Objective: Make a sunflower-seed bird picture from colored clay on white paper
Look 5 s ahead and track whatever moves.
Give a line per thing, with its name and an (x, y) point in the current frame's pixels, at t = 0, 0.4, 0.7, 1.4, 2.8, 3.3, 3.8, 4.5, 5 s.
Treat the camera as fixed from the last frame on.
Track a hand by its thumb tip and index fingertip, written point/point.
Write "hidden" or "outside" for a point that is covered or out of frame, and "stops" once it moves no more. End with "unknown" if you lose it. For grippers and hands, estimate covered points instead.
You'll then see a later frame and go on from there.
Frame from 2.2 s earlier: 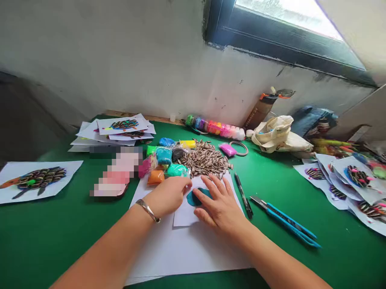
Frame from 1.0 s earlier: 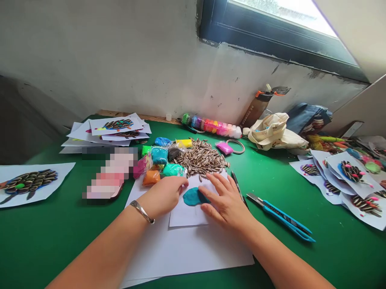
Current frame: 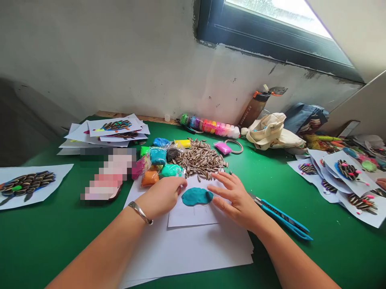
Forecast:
right hand: (213, 199)/(206, 190) (213, 200)/(206, 190) (212, 203)/(205, 194) (215, 198)/(209, 189) (203, 205)/(198, 191) (209, 197)/(204, 187) (210, 203)/(204, 192) (217, 198)/(211, 188) (215, 208)/(207, 193)

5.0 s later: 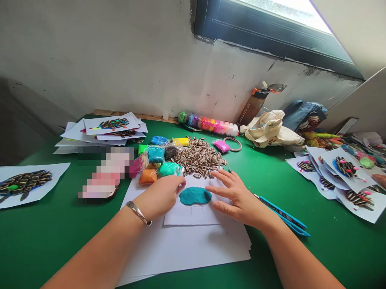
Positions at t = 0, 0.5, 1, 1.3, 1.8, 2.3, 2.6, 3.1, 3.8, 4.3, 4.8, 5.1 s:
right hand: (212, 206)/(205, 190) (204, 227)/(194, 201) (200, 232)/(192, 206) (200, 233)/(192, 208) (196, 234)/(187, 207) (193, 237)/(185, 206) (193, 235)/(185, 203) (184, 223)/(180, 195) (184, 222)/(179, 196) (186, 222)/(181, 197) (186, 224)/(181, 199) (205, 217)/(196, 196)

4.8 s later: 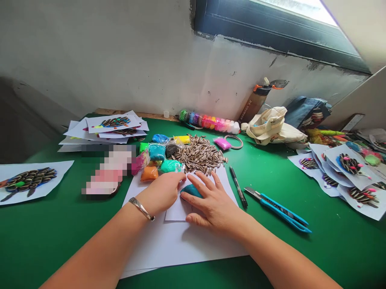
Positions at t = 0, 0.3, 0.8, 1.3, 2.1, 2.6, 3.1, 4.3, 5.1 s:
right hand: (187, 220)/(182, 196) (206, 213)/(197, 193) (208, 226)/(197, 204) (207, 230)/(196, 205) (200, 229)/(190, 203) (215, 223)/(203, 201) (212, 224)/(202, 204) (214, 216)/(204, 200) (219, 211)/(208, 197)

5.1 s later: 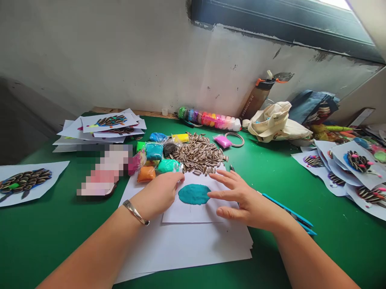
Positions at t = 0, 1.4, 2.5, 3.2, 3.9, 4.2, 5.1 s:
left hand: (177, 182)/(184, 184) (178, 181)/(184, 185) (179, 180)/(184, 183) (178, 182)/(185, 184) (186, 195)/(192, 191) (201, 227)/(204, 199) (196, 220)/(201, 190)
right hand: (217, 214)/(207, 199) (219, 209)/(209, 199) (218, 206)/(208, 193) (212, 210)/(203, 187) (207, 204)/(205, 187) (205, 205)/(204, 186) (212, 172)/(210, 168)

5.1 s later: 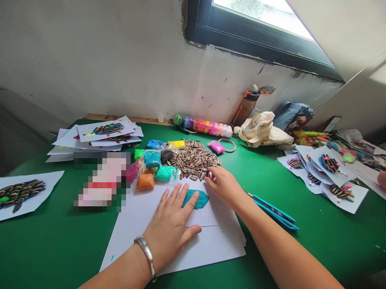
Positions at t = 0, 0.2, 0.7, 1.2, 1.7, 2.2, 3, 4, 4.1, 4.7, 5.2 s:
striped sunflower seed: hidden (207, 174) (210, 171) (204, 172) (203, 179) (203, 184) (200, 188) (204, 190) (204, 190) (207, 191) (208, 194)
left hand: (195, 224)/(199, 195) (186, 212)/(192, 194) (183, 209)/(190, 194) (183, 209)/(190, 196) (183, 210)/(190, 197) (186, 212)/(192, 196) unknown
right hand: (209, 177)/(206, 173) (210, 176)/(205, 175) (214, 176)/(209, 177) (208, 177)/(204, 174) (206, 179)/(205, 184) (207, 184)/(204, 187) (205, 186)/(203, 192) (210, 189)/(205, 193) (210, 190)/(205, 193) (212, 192)/(207, 196) (214, 196)/(209, 200)

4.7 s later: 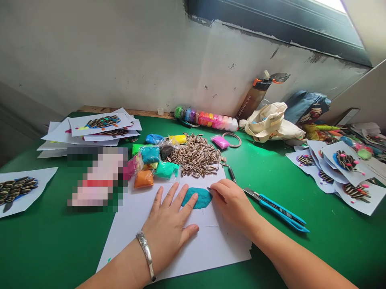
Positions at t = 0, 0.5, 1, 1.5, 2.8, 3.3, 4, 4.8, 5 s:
striped sunflower seed: (209, 189) (211, 193) (211, 195) (212, 196) (204, 209) (210, 205) (210, 202) (206, 210) (201, 210)
right hand: (215, 191)/(210, 195) (217, 195)/(212, 199) (219, 199)/(214, 202) (218, 200)/(213, 202) (215, 207)/(208, 212) (217, 206)/(210, 210) (217, 203)/(212, 208) (213, 205)/(210, 211) (209, 207)/(205, 215)

